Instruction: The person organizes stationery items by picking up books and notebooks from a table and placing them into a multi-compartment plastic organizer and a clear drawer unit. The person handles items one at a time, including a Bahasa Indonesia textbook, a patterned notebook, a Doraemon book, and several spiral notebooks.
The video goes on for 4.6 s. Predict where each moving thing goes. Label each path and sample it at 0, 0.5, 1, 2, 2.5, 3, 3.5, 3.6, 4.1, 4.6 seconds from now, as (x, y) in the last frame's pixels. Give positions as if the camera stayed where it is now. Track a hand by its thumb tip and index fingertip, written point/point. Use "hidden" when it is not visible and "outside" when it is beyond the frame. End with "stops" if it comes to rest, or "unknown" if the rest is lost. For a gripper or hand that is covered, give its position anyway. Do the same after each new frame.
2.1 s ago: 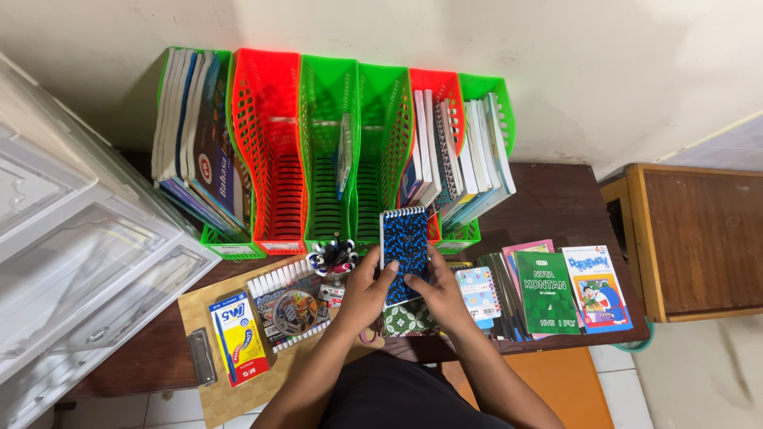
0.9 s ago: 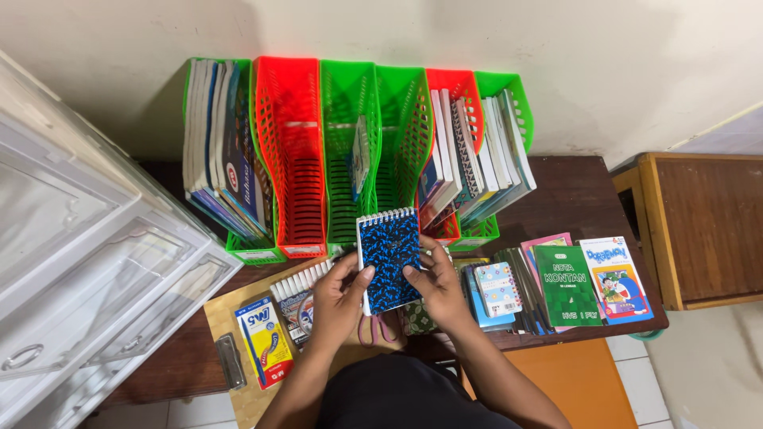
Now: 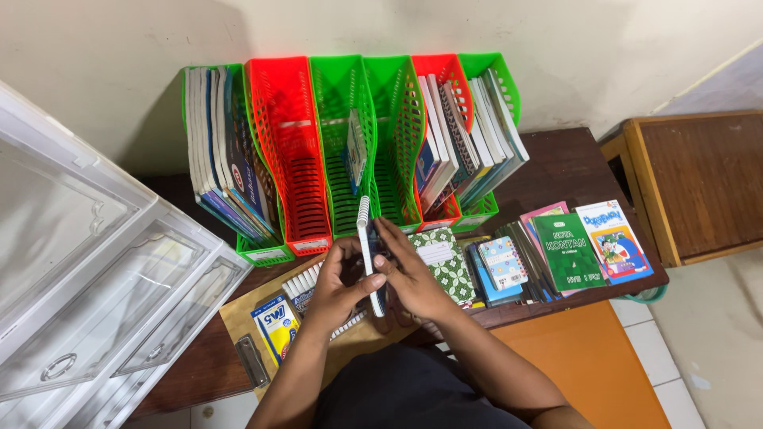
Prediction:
blue patterned spiral notepad: (371, 255) (361, 234) (328, 230) (295, 291) (232, 323) (121, 426) outside outside outside outside
left hand: (380, 278)/(367, 250) (373, 278)/(353, 245) (343, 277)/(319, 245) (288, 333)/(278, 287) (182, 390)/(169, 355) outside/(93, 395) outside outside outside outside
right hand: (378, 261)/(378, 224) (374, 258)/(375, 213) (339, 250)/(331, 244) (272, 337)/(268, 256) (224, 379)/(217, 281) outside/(92, 364) (109, 427)/(23, 397) (105, 420)/(24, 388) (64, 395)/outside (35, 394)/outside

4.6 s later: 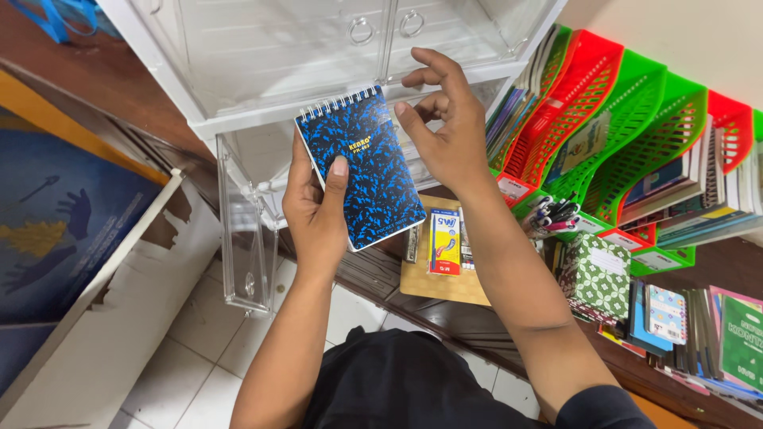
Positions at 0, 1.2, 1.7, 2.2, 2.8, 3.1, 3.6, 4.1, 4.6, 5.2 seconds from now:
blue patterned spiral notepad: (360, 167) (394, 172) (447, 181) (450, 187) (447, 147) (446, 119) (463, 73) (470, 48) (453, 26) (447, 23)
clear plastic door with ring handle: (455, 26) (555, 80) (587, 69) (585, 71) (623, 70) stops
left hand: (343, 161)/(307, 120) (375, 158)/(359, 124) (438, 169)/(421, 137) (439, 178)/(419, 145) (433, 163)/(407, 116) (454, 182)/(415, 106) (469, 134)/(442, 74) (479, 84)/(456, 51) (473, 54)/(460, 40) (461, 64)/(455, 71)
right hand: (398, 108)/(420, 48) (530, 166)/(552, 136) (588, 152)/(590, 135) (578, 164)/(572, 160) (488, 182)/(477, 164) (485, 152)/(476, 129) (517, 103)/(509, 74) (496, 80)/(513, 49) (488, 59)/(499, 37) (474, 75)/(487, 48)

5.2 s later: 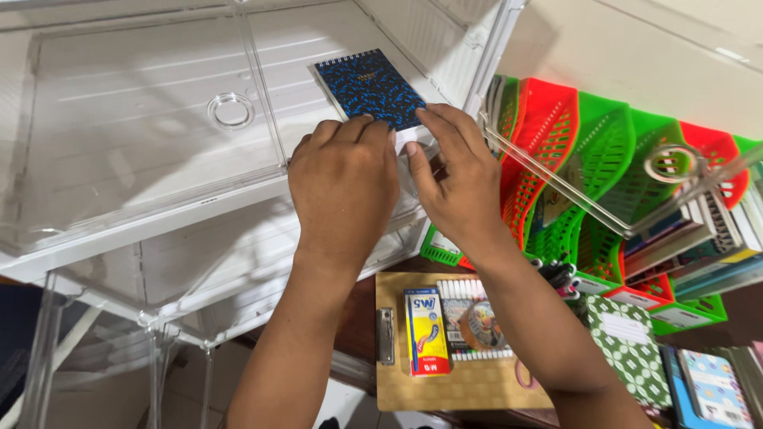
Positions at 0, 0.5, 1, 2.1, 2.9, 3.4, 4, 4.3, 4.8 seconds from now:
blue patterned spiral notepad: (370, 89) (350, 134) stops
clear plastic door with ring handle: (134, 122) (134, 122) (134, 122) (125, 284) (10, 311) outside stops
left hand: (388, 138)/(382, 147) (390, 219)/(384, 187) (319, 351)/(314, 324) outside outside outside (427, 383)/(430, 352) (482, 388)/(486, 358) outside/(558, 415)
right hand: (412, 147)/(420, 114) (442, 214)/(457, 163) (431, 266)/(432, 225) outside (181, 387)/(157, 342) (332, 359)/(318, 316) (498, 372)/(497, 332) (576, 413)/(584, 377) outside

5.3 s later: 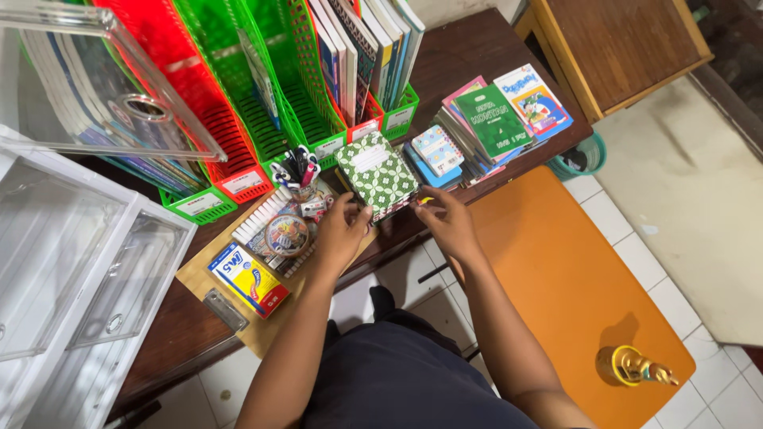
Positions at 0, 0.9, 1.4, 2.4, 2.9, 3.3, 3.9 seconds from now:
green batik-patterned notebook: (377, 174) (385, 167) (394, 211) (199, 328) (27, 403) outside outside
left hand: (371, 208)/(353, 192) (378, 193)/(368, 199) (389, 243)/(379, 223) (238, 328)/(224, 299) (123, 382)/(84, 352) (110, 388)/outside outside
right hand: (419, 209)/(423, 188) (410, 189)/(411, 172) (410, 219)/(402, 199) (265, 306)/(259, 277) (177, 333)/(168, 300) (84, 307)/(75, 271) outside

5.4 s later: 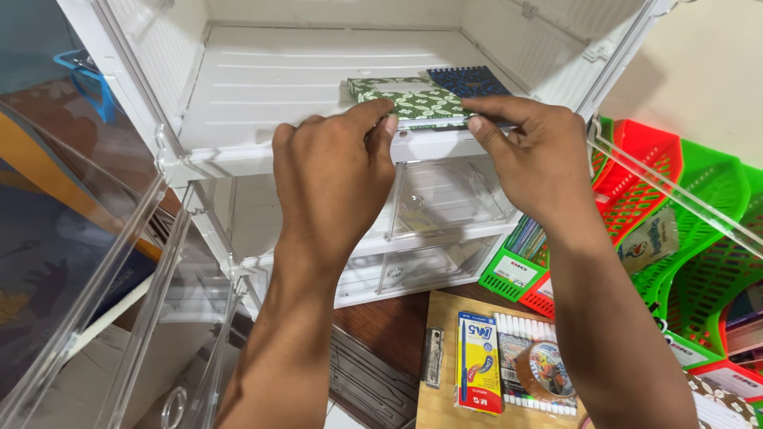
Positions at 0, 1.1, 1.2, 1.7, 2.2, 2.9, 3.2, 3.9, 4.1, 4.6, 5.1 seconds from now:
green batik-patterned notebook: (405, 100) (404, 95) (406, 83) (516, 161) (516, 161) (516, 161) hidden hidden hidden hidden hidden
brown batik-patterned notebook: (727, 408) (727, 408) (727, 408) (727, 408) (727, 408) (727, 408) (727, 408) (727, 408) (727, 408) (727, 408) outside
left hand: (392, 118)/(390, 110) (389, 138)/(389, 135) (388, 139)/(386, 140) (391, 172)/(377, 140) (368, 258)/(371, 229) outside outside outside outside outside outside
right hand: (471, 117)/(467, 97) (473, 140)/(467, 132) (470, 146)/(462, 135) (583, 261)/(578, 225) outside outside outside outside outside outside outside

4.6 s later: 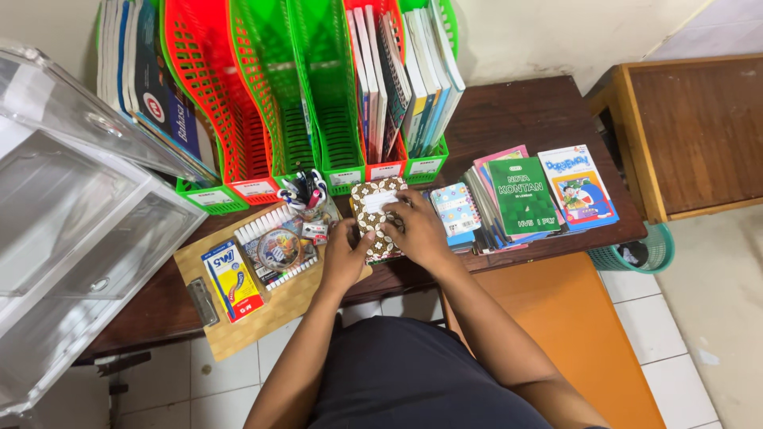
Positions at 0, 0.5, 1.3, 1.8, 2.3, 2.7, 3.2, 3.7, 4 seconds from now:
brown batik-patterned notebook: (381, 218) (382, 217) (382, 219) (382, 218) (379, 221) (367, 222) (362, 211) (358, 220) (353, 227)
left hand: (373, 233)/(355, 222) (375, 236)/(359, 232) (375, 222)/(368, 208) (376, 227)/(350, 200) (372, 226)/(359, 212) (363, 225)/(350, 209) (340, 217)/(332, 194) (335, 225)/(334, 204) (329, 234)/(326, 211)
right hand: (384, 228)/(387, 209) (387, 229)/(403, 198) (389, 235)/(410, 222) (399, 235)/(417, 221) (393, 233)/(414, 217) (404, 234)/(419, 214) (405, 241)/(416, 216) (418, 223)/(403, 214) (382, 246)/(381, 224)

